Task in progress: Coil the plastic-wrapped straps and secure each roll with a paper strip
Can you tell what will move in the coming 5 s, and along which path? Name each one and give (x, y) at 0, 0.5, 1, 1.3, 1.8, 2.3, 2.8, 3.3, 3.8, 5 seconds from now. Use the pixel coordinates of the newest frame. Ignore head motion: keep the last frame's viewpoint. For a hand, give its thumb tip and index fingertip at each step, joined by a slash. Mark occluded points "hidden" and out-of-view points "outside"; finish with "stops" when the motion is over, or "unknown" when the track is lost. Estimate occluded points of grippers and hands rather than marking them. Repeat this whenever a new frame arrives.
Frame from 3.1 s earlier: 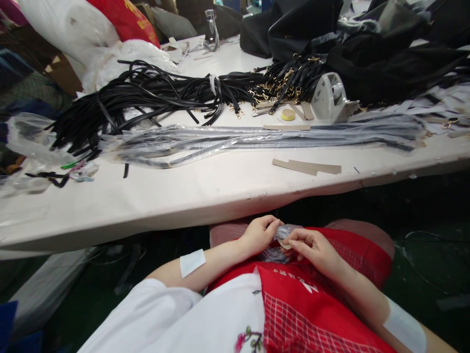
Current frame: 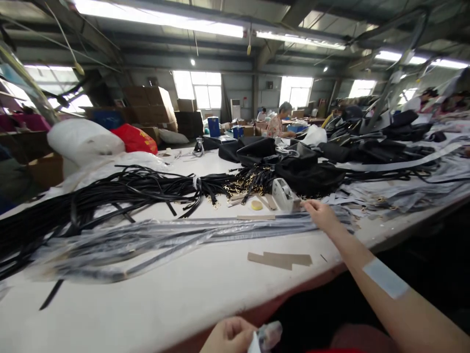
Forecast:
coiled plastic-wrapped strap: (269, 336) (274, 328) (279, 319) (272, 305) (265, 293) (264, 300) (294, 320) (301, 312) (281, 307) (273, 299)
white and tan paper strip: (254, 344) (262, 338) (270, 332) (278, 313) (275, 289) (266, 290) (303, 337) (304, 318) (285, 303) (266, 294)
right hand: (304, 204)/(301, 208) (292, 193)/(293, 194) (305, 209)/(305, 210) (310, 211)/(311, 215) (291, 295)/(294, 308) (274, 301)/(279, 313) (283, 321)/(284, 316) (281, 317)/(288, 320) (293, 309)/(285, 297) (280, 306)/(275, 312)

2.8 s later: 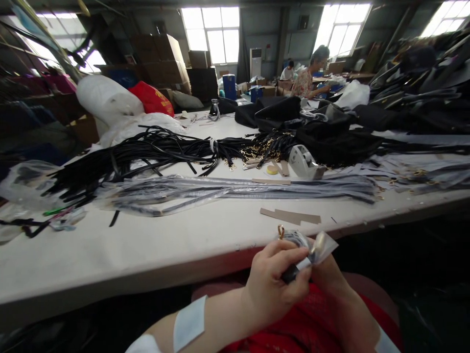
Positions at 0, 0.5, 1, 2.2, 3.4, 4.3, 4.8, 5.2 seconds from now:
coiled plastic-wrapped strap: (297, 252) (304, 248) (287, 243) (281, 238) (256, 230) (274, 231) (288, 209) (306, 189)
white and tan paper strip: (303, 263) (307, 252) (291, 241) (275, 234) (246, 215) (262, 215) (294, 198) (301, 176)
left hand: (306, 270)/(311, 252) (306, 266)/(315, 253) (294, 252)/(276, 212) (288, 238)/(282, 238) (255, 215)/(255, 223) (272, 217)/(270, 226) (298, 202)/(293, 203) (314, 175)/(309, 183)
right hand: (288, 252)/(288, 251) (286, 250)/(291, 254) (298, 245)/(291, 238) (286, 243)/(280, 248) (314, 162)/(315, 161) (314, 190)/(313, 194) (331, 196)/(331, 202) (359, 201)/(353, 207)

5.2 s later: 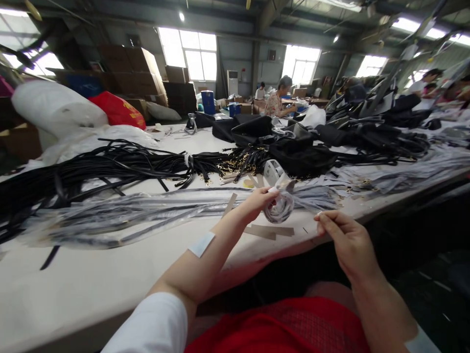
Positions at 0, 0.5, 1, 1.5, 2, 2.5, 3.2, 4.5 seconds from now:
coiled plastic-wrapped strap: (278, 204) (261, 235) (261, 242) (262, 251) (265, 247) (265, 236) (274, 231) (265, 261)
white and tan paper strip: (273, 191) (255, 217) (254, 220) (260, 231) (260, 229) (262, 236) (270, 234) (263, 236)
left hand: (284, 191)/(281, 198) (266, 217)/(262, 227) (264, 221)/(263, 230) (266, 229)/(263, 240) (273, 236)/(270, 244) (267, 244)/(266, 223) (285, 255)/(289, 244) (268, 240)/(273, 221)
right hand: (320, 215)/(317, 221) (264, 228)/(262, 233) (267, 234)/(265, 239) (265, 242)/(264, 249) (268, 247)/(269, 254) (294, 244)/(294, 250) (294, 245)/(292, 247) (276, 253)/(272, 257)

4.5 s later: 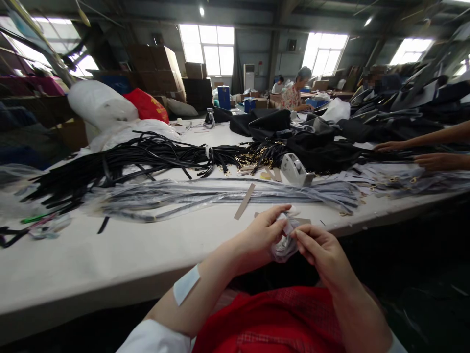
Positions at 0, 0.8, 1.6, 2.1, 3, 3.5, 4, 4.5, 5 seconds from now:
coiled plastic-wrapped strap: (285, 240) (307, 228) (299, 227) (300, 226) (317, 181) hidden hidden hidden hidden
white and tan paper strip: (283, 219) (304, 229) (297, 231) (294, 232) (331, 162) hidden hidden hidden hidden
left hand: (288, 222)/(293, 206) (301, 223)/(312, 219) (302, 236)/(291, 207) (292, 222)/(299, 224) (280, 247)/(280, 221) (269, 225)/(269, 211) (255, 203)/(252, 195) (225, 196)/(223, 196) (246, 207)/(240, 197)
right hand: (296, 232)/(291, 237) (294, 234)/(294, 244) (307, 233)/(302, 237) (299, 229)/(297, 231) (326, 171)/(328, 177) (296, 234)/(294, 232) (314, 257)/(309, 256) (300, 259)/(295, 259) (274, 235)/(271, 217)

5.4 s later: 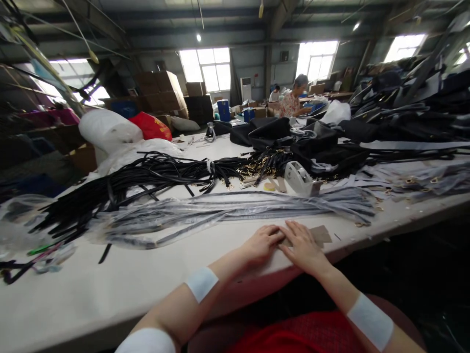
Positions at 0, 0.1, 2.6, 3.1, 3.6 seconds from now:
long plastic-wrapped black strap: hidden hidden (349, 206) (444, 285) (445, 301)
left hand: (277, 241)/(284, 235) (277, 233)/(284, 230) (294, 335)/(296, 308) (299, 286)/(308, 283) outside
right hand: (283, 244)/(280, 227) (284, 242)/(281, 228) (439, 269)/(437, 275) unknown

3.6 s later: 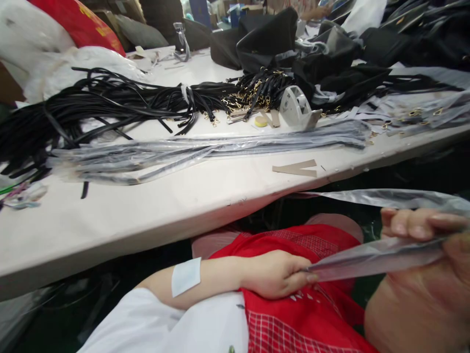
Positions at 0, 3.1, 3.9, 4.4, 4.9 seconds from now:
long plastic-wrapped black strap: (411, 201) (262, 194) (256, 188) (281, 209) (263, 179)
left hand: (315, 278)/(314, 290) (260, 164)/(269, 169) (259, 180)/(265, 175) (284, 178)/(287, 227) unknown

